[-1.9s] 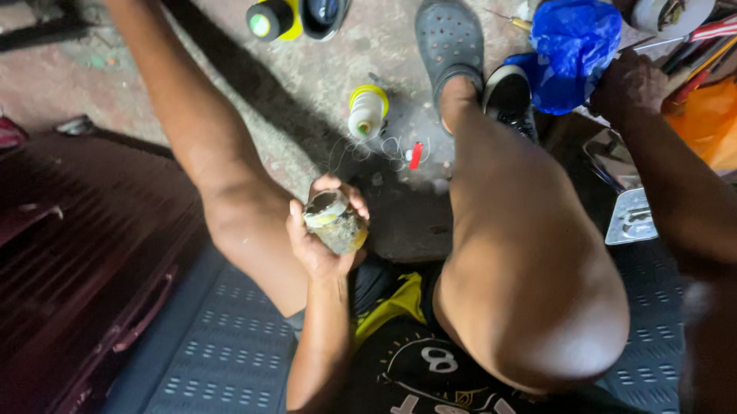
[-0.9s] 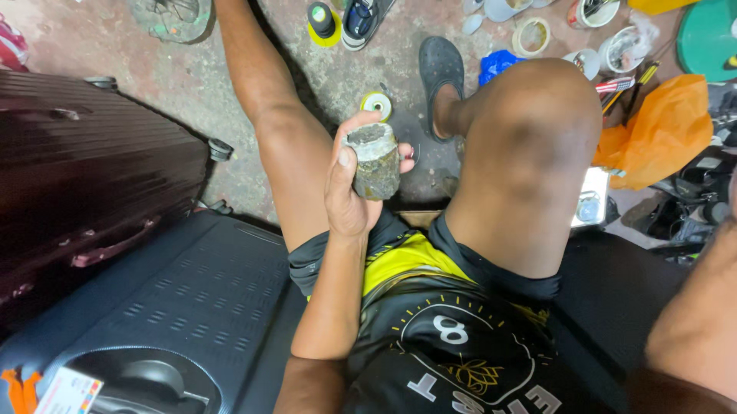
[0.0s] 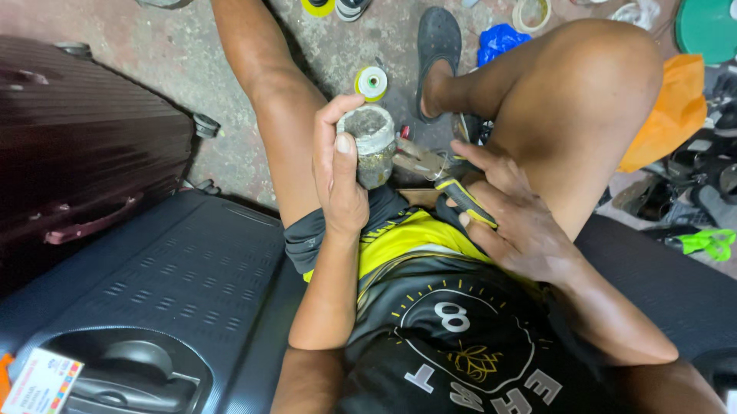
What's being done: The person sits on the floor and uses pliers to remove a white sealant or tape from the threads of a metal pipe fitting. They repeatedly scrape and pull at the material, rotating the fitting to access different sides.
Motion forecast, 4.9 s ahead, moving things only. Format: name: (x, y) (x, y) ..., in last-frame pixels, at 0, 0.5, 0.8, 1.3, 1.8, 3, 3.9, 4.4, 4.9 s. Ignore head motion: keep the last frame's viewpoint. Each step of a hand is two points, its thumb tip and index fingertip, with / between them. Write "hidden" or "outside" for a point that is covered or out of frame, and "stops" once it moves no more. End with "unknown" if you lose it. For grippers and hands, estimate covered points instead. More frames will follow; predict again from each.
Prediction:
small glue-crusted jar with white threaded neck: (370, 145) (371, 157) (361, 165) (358, 148) (339, 120) (355, 161) (328, 104) (353, 106) (342, 158)
pliers with black and yellow handles: (447, 175) (444, 185) (429, 190) (420, 187) (429, 217) (425, 167) (420, 223) (448, 188) (433, 171)
left hand: (343, 138)/(358, 109) (364, 152)/(371, 127) (362, 158)/(368, 128) (377, 131)/(363, 124) (366, 101)/(358, 101) (321, 122)/(368, 123) (307, 68)/(309, 67) (301, 90)/(333, 64) (294, 152)/(343, 107)
right hand: (466, 221)/(458, 204) (464, 227)/(468, 205) (438, 223)/(450, 200) (425, 222)/(436, 208) (435, 244)/(446, 230) (443, 206)/(435, 168) (423, 258)/(435, 237) (454, 230)/(444, 207) (452, 237)/(434, 221)

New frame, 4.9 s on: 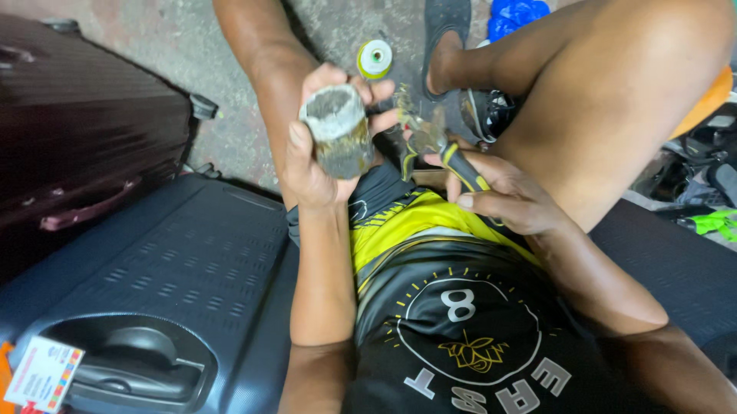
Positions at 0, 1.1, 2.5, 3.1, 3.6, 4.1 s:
small glue-crusted jar with white threaded neck: (339, 131) (338, 134) (363, 133) (364, 131) (362, 133) (265, 110)
pliers with black and yellow handles: (433, 144) (436, 152) (429, 159) (426, 169) (425, 179) (433, 240)
left hand: (288, 126)/(338, 77) (300, 117)/(331, 89) (347, 113)/(350, 95) (358, 118)/(353, 100) (344, 106)/(349, 101) (213, 91)/(254, 73)
right hand: (453, 211)/(435, 196) (453, 199)/(444, 185) (453, 206)/(445, 181) (433, 201)/(446, 177) (432, 209)/(448, 205) (440, 261)/(449, 247)

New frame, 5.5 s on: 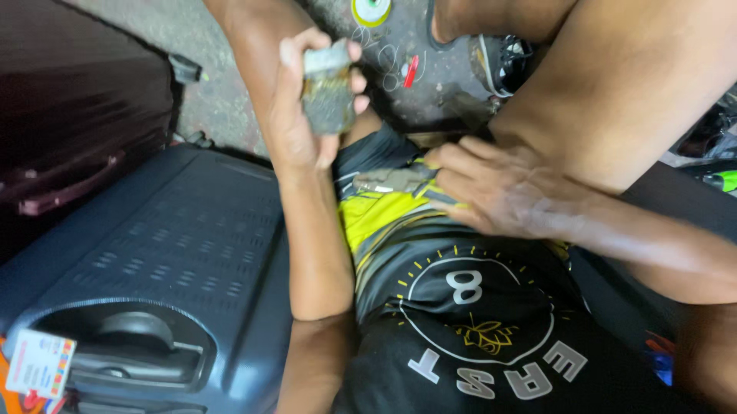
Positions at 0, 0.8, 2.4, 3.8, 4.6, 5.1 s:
small glue-crusted jar with white threaded neck: (328, 89) (356, 109) hidden (338, 85) (346, 62) (351, 50)
pliers with black and yellow handles: (421, 183) (448, 113) (456, 170) (427, 92) (423, 155) (425, 53)
left hand: (288, 50)/(326, 41) (338, 69)/(356, 62) unknown
right hand: (446, 199)/(445, 175) (472, 153)/(459, 107) (448, 195)/(458, 173) (433, 137)/(445, 97) (428, 188)/(441, 164) (435, 94)/(451, 60)

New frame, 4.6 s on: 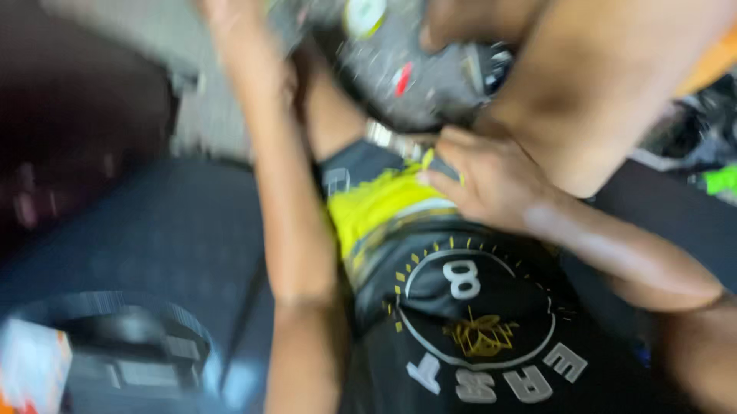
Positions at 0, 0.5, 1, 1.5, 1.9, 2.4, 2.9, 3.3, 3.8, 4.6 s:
small glue-crusted jar with white threaded neck: (344, 63) (348, 51) (358, 52) (355, 69) (356, 73) (327, 62) (354, 88) (364, 81) (266, 30) (375, 98)
pliers with black and yellow handles: (419, 154) (420, 54) (437, 47) (423, 71) (420, 101) (420, 123) (413, 163) (422, 155) (433, 177) (423, 172)
left hand: outside outside/(336, 8) outside (321, 22)/(346, 29) (326, 42)/(346, 47) (289, 50)/(308, 25) (336, 88)/(362, 59) (369, 69)/(368, 53) outside (347, 79)/(392, 79)
right hand: (425, 186)/(438, 162) (430, 94)/(445, 60) (453, 86)/(463, 55) (436, 104)/(446, 79) (426, 123)/(449, 107) (429, 157)/(413, 165) (438, 170)/(440, 205) (421, 168)/(439, 206) (428, 194)/(431, 212) (439, 187)/(439, 211)

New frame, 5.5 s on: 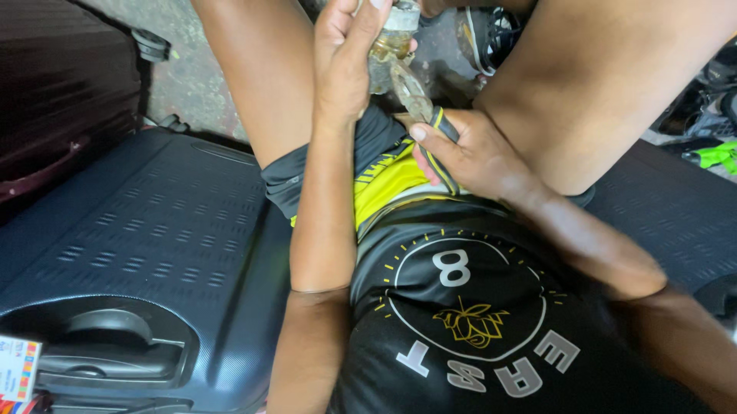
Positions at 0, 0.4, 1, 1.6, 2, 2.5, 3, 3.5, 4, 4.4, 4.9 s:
small glue-crusted jar with white threaded neck: (391, 44) (377, 49) (346, 60) (372, 78) (372, 89) (254, 44) (327, 73) (342, 79) (353, 72) (351, 50) (315, 29)
pliers with black and yellow handles: (428, 117) (430, 145) (404, 148) (412, 149) (417, 155) (428, 182) (398, 148) (405, 154) (414, 141) (423, 145) (411, 139)
right hand: (415, 131)/(428, 164) (419, 168)/(419, 175) (415, 166)/(408, 185) (422, 167)/(406, 186) (420, 166)/(422, 191) (416, 190)/(428, 198) (405, 170)/(399, 180) (411, 162)/(409, 192) (403, 163)/(426, 180) (409, 162)/(425, 176) (401, 161)/(418, 175)

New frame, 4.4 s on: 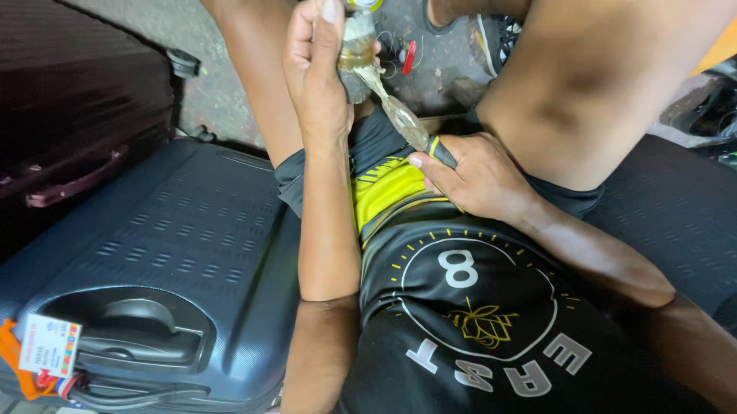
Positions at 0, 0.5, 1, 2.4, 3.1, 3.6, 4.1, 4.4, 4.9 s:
small glue-crusted jar with white threaded neck: (357, 55) (322, 37) (313, 66) (304, 43) (363, 67) (386, 103) (397, 82) (403, 99) (411, 136)
pliers with black and yellow handles: (427, 144) (417, 139) (465, 48) outside outside outside outside outside hidden
left hand: (328, 13)/(343, 15) outside (207, 34)/outside (288, 72)/(284, 98) (337, 82)/(324, 69) (348, 100)/(336, 106) (388, 110)/(361, 109) (399, 106)/(380, 118) (361, 131)/(371, 167)
right hand: (416, 161)/(433, 176) (409, 161)/(427, 176) (430, 98)/(449, 91) outside (347, 46)/(341, 21) (372, 104)/(367, 66) (394, 75)/(383, 51) (387, 77)/(377, 75) (408, 114)/(368, 125)

